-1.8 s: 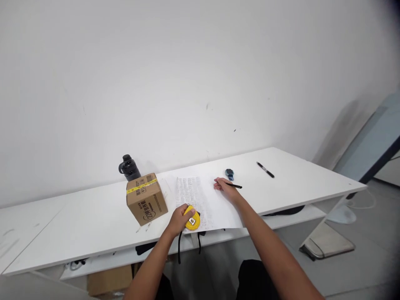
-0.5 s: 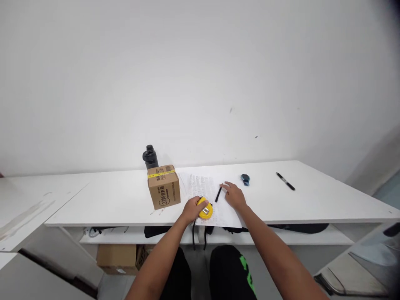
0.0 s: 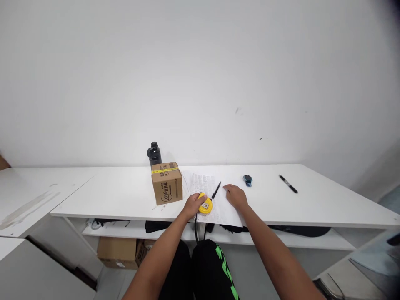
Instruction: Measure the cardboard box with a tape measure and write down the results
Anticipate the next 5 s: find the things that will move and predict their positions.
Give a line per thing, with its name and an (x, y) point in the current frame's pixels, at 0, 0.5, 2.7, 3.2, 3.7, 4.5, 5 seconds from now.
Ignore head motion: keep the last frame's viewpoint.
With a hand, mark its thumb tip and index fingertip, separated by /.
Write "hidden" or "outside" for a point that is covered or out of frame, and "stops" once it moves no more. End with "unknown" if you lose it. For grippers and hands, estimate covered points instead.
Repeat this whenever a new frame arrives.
yellow tape measure: (205, 204) (205, 206) (156, 169) (157, 171) (157, 170) (162, 169) (162, 168)
left hand: (207, 197)/(204, 201) (207, 196)/(204, 201) (161, 176)/(157, 170) (160, 177)/(157, 173) (160, 177)/(157, 172) (159, 176)/(151, 172) (157, 173)/(154, 170)
right hand: (230, 192)/(223, 188) (229, 190)/(224, 188) (152, 172)/(153, 163) (153, 173)/(154, 165) (153, 173)/(154, 166) (158, 172)/(159, 165) (159, 172)/(160, 164)

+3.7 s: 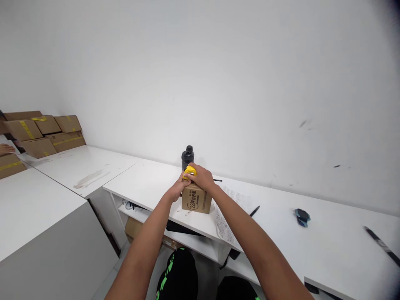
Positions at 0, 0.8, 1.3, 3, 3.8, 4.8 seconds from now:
left hand: (192, 180)/(189, 174) (191, 179)/(183, 172) (190, 176)/(187, 171) (186, 174)/(181, 172) unknown

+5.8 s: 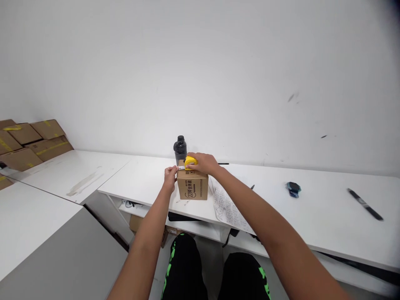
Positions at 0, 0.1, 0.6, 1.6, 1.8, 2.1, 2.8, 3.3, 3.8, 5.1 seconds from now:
yellow tape measure: (191, 162) (200, 162) (219, 162) (214, 181) (215, 181) (218, 170) (188, 162) (191, 159) (194, 157) (186, 159)
left hand: (178, 167)/(173, 169) (178, 167)/(174, 169) (179, 166)/(175, 167) (178, 166)/(175, 168) (178, 166)/(175, 168) (179, 165)/(174, 168) (177, 167)/(174, 169) (181, 159)/(181, 161) (190, 147)/(187, 149) (181, 165)/(186, 164)
right hand: (189, 166)/(189, 157) (197, 166)/(197, 158) (216, 166)/(215, 158) (214, 182)/(216, 177) (213, 183)/(216, 178) (217, 173)/(219, 167) (187, 165)/(184, 154) (188, 162)/(195, 152) (190, 159)/(197, 153) (184, 162)/(188, 146)

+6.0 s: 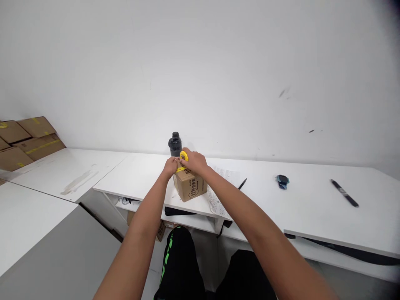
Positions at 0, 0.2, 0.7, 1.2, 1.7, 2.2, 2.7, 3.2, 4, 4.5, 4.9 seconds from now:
yellow tape measure: (184, 157) (190, 163) (201, 176) (203, 178) (198, 171) (183, 157) (191, 159) (172, 165) (164, 169) (185, 170) (199, 170)
cardboard box with yellow tape: (190, 182) (190, 182) (190, 182) (190, 182) (190, 182) (190, 182) (177, 180) (170, 187) (176, 188) (177, 185) (177, 183)
left hand: (178, 161)/(181, 160) (179, 160)/(181, 160) (178, 160)/(181, 160) (179, 159)/(182, 160) (178, 160)/(182, 160) (178, 161)/(181, 159) (159, 168)/(165, 173) (152, 182)/(151, 181) (167, 179)/(166, 172) (165, 178)/(162, 170) (166, 176)/(162, 169)
right hand: (182, 159)/(183, 151) (189, 167)/(189, 158) (199, 181)/(199, 167) (199, 181)/(201, 169) (194, 176)/(195, 163) (181, 160)/(183, 149) (190, 154)/(193, 158) (170, 163)/(172, 162) (164, 173)/(159, 162) (186, 177)/(179, 165) (200, 177)/(193, 162)

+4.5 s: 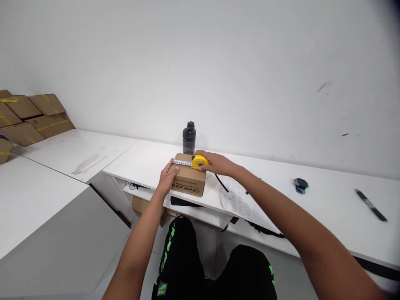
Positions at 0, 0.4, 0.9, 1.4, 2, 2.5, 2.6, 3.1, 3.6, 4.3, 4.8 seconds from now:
yellow tape measure: (199, 162) (216, 163) (171, 160) (221, 256) (248, 202) (249, 160) (246, 161) (250, 173) (264, 191) (264, 195) (264, 195)
cardboard box with yellow tape: (189, 176) (189, 173) (188, 181) (189, 168) (189, 157) stops
slim black pen: (248, 192) (248, 192) (248, 192) (248, 192) (248, 192) (244, 188) (247, 203) (276, 173) stops
left hand: (178, 167)/(173, 159) (179, 166)/(174, 158) (177, 167)/(171, 159) (180, 158)/(172, 152) (252, 195)/(253, 200) (250, 153)/(250, 158) (248, 154)/(250, 160) (256, 171)/(251, 171) (269, 199)/(267, 188) (265, 198)/(267, 191) (265, 198)/(267, 191)
right hand: (201, 168)/(194, 155) (217, 170)/(210, 154) (171, 163)/(171, 148) (209, 257)/(217, 228) (251, 222)/(254, 200) (254, 184)/(248, 183) (253, 192)/(246, 191) (268, 161)/(263, 161) (261, 165)/(262, 173) stops

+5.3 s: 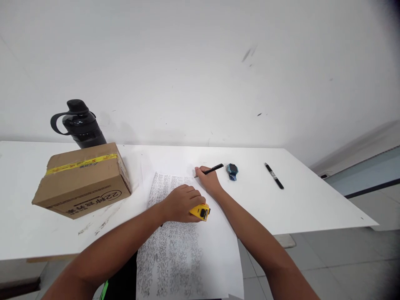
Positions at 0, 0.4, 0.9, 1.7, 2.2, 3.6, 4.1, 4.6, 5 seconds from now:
yellow tape measure: (200, 212) (200, 212) (200, 210) (196, 190) (179, 174) stops
left hand: (202, 217)/(203, 205) (203, 218)/(203, 206) (205, 219)/(204, 205) (203, 199)/(197, 188) (183, 169)/(176, 169) stops
right hand: (196, 168)/(198, 177) (196, 169)/(198, 179) (198, 168)/(199, 177) (200, 168)/(201, 178) (199, 168)/(201, 162) (200, 175)/(204, 160) stops

